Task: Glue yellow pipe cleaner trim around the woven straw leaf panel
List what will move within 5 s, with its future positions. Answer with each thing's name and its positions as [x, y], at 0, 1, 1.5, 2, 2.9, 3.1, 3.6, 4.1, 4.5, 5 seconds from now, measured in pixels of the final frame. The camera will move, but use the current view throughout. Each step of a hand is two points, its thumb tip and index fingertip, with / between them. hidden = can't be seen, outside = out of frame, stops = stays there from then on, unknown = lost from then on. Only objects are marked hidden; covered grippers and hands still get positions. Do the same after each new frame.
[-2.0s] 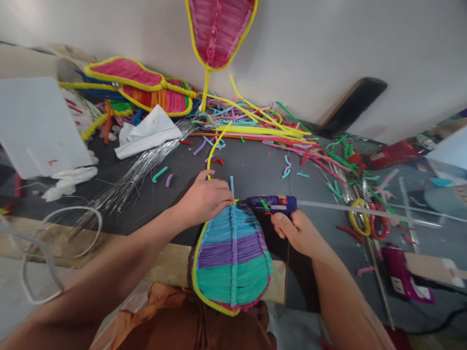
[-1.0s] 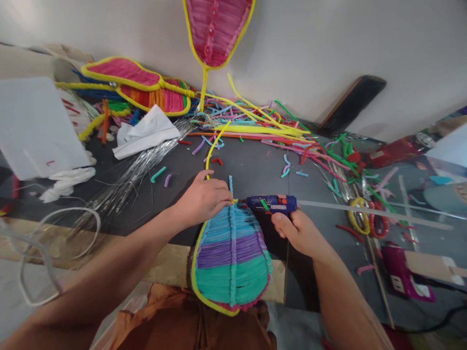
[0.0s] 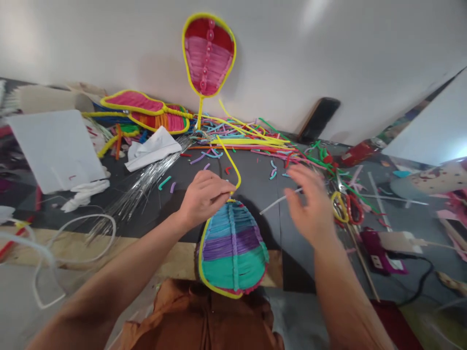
blue hot glue gun: [302, 189] [314, 194] stops
blue, purple and green woven leaf panel: [233, 247] [234, 250] [236, 248] [235, 251] [234, 251] [235, 251] [235, 252] [234, 251] [235, 238] [236, 236]
yellow pipe cleaner trim: [237, 178] [248, 201] [249, 201] [245, 205] [243, 206] [243, 205] [244, 206] [245, 206] [246, 198] [245, 198]
left hand: [229, 191]/[234, 194] [229, 204]/[229, 202] [237, 207]/[232, 195] [240, 207]/[235, 190] [240, 204]/[235, 188] [239, 194]/[235, 187] [241, 211]/[236, 188] [241, 204]/[236, 187] [234, 190]/[225, 178] [222, 171]/[221, 173]
right hand: [287, 190]/[285, 172] [254, 203]/[249, 204] [256, 204]/[250, 205] [250, 207]/[245, 208] [247, 209]/[242, 208] [247, 209]/[242, 208] [248, 207]/[245, 210] [247, 208]/[244, 206] [250, 207]/[246, 199] [250, 206]/[243, 198]

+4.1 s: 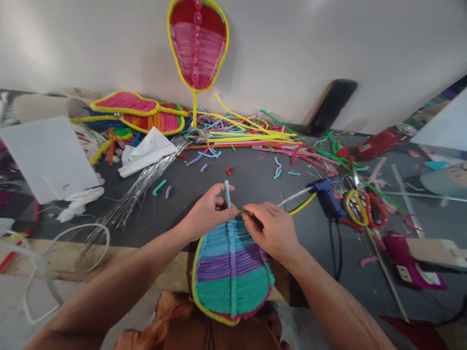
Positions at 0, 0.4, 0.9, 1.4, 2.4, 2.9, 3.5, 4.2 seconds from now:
blue hot glue gun: [326, 194] [326, 194] [326, 194] [326, 194] [326, 194] [326, 194] [326, 194] [348, 190]
blue, purple and green woven leaf panel: [232, 264] [232, 249] [234, 247] [233, 261] stops
yellow pipe cleaner trim: [244, 212] [245, 203] [244, 203] [247, 216] [247, 220] [255, 228] [268, 252] [268, 253]
left hand: [240, 211]/[234, 191] [230, 195]/[222, 181] [217, 174]/[217, 175] [224, 208]/[232, 211] [235, 240]/[230, 212] [230, 224]/[230, 209] [223, 224]/[231, 214] [225, 226]/[232, 216]
right hand: [247, 214]/[244, 212] [249, 214]/[245, 205] [250, 212]/[242, 202] [242, 217]/[234, 209] [256, 229]/[248, 220] [262, 236]/[257, 234] [305, 212]/[303, 207] [333, 195]/[325, 188]

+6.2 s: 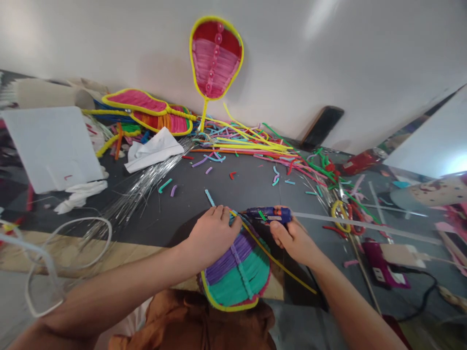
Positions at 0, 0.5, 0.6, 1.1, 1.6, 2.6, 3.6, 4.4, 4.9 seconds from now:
blue hot glue gun: [272, 216] [319, 200] [321, 204] stops
yellow pipe cleaner trim: [269, 254] [268, 253] [269, 254] [244, 219] [246, 217] [254, 228] [254, 230] [263, 236] [293, 245]
left hand: [229, 226]/[234, 218] [228, 226]/[231, 214] [228, 226]/[231, 213] [229, 227]/[232, 213] [229, 223]/[233, 211] [229, 225]/[241, 214] [232, 226]/[237, 213] [239, 226]/[250, 219] [244, 226]/[247, 225]
right hand: [272, 220]/[269, 215] [328, 206]/[322, 189] [308, 210]/[300, 201] [253, 226]/[253, 230] [254, 221]/[253, 226] [261, 242]/[255, 231] [264, 245]/[257, 233] [269, 245]/[263, 230] [294, 226]/[286, 214]

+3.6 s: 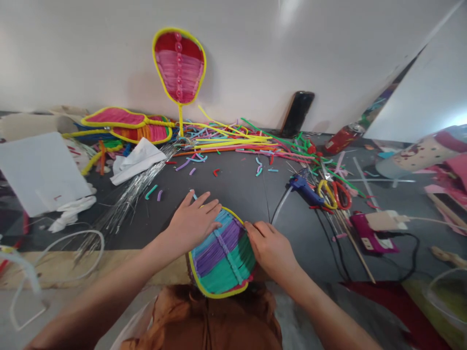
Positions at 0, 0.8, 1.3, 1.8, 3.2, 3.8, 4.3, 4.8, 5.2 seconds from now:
blue hot glue gun: [304, 190] [304, 190] [304, 190] [304, 181] [264, 215] [264, 215] [303, 194] stops
yellow pipe cleaner trim: [241, 222] [248, 225] [278, 229] [264, 192] [260, 186] [255, 180] [267, 237] [253, 223] [245, 224]
left hand: [218, 221]/[223, 208] [225, 220]/[236, 212] [230, 219]/[234, 218] [229, 214]/[227, 218] [228, 212]/[226, 213] [228, 212]/[225, 213] [224, 214]/[229, 215] [225, 218]/[235, 212] [225, 220]/[234, 215]
right hand: [251, 235]/[244, 224] [255, 233]/[248, 220] [273, 211]/[266, 201] [308, 191]/[311, 172] [261, 218]/[264, 232] [263, 219]/[262, 226] [298, 202]/[300, 187] [262, 224]/[255, 215] [258, 238]/[249, 228]

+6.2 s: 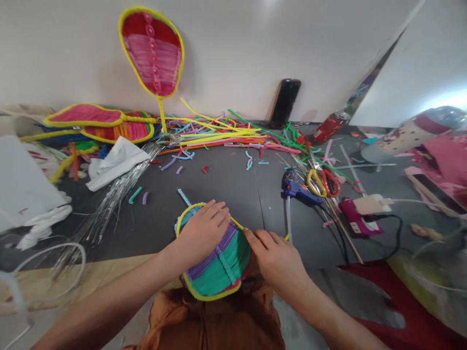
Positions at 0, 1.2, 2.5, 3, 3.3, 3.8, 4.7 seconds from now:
blue hot glue gun: [295, 188] [295, 188] [291, 185] [281, 215] [264, 220] stops
blue, purple and green woven leaf panel: [214, 252] [208, 257] stops
yellow pipe cleaner trim: [240, 227] [235, 224] [260, 235] [260, 236] [249, 232] stops
left hand: [224, 226]/[230, 217] [229, 246]/[226, 221] [225, 230]/[230, 225] [223, 229]/[229, 228] stops
right hand: [257, 245]/[245, 231] [252, 239]/[241, 224] [302, 196]/[297, 176] [280, 219]/[273, 224] [264, 223]/[259, 215] [262, 225]/[257, 225] [262, 227]/[260, 229]

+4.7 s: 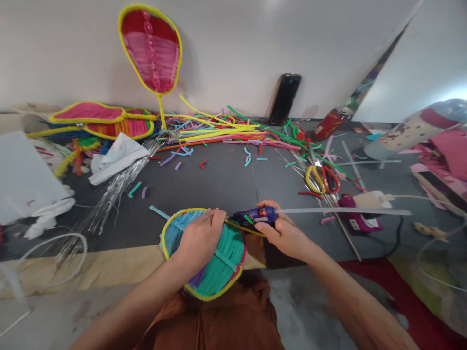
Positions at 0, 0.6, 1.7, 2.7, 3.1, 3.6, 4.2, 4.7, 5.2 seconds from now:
blue hot glue gun: [258, 216] [299, 183] [304, 184] [304, 184] [304, 184] [304, 184] [304, 184] [304, 184] hidden
blue, purple and green woven leaf panel: [204, 253] [204, 252] [203, 251] [201, 257] [204, 246] [205, 251] [202, 240] stops
yellow pipe cleaner trim: [244, 229] [253, 232] [231, 218] [230, 222] [229, 211] [211, 205] [209, 196] [209, 197] [211, 186]
left hand: [216, 220]/[221, 222] [215, 220]/[221, 222] [214, 230]/[225, 218] [214, 217]/[220, 214] [210, 210]/[217, 206] [205, 216]/[211, 209] [197, 206]/[198, 204] [203, 199]/[204, 201] [203, 196]/[204, 200]
right hand: [257, 222]/[255, 224] [308, 193]/[299, 175] [242, 226]/[233, 220] [238, 231]/[234, 225] [238, 217]/[231, 209] [218, 205]/[208, 207] [222, 194]/[216, 195] [217, 198]/[210, 199] [273, 171]/[267, 160]

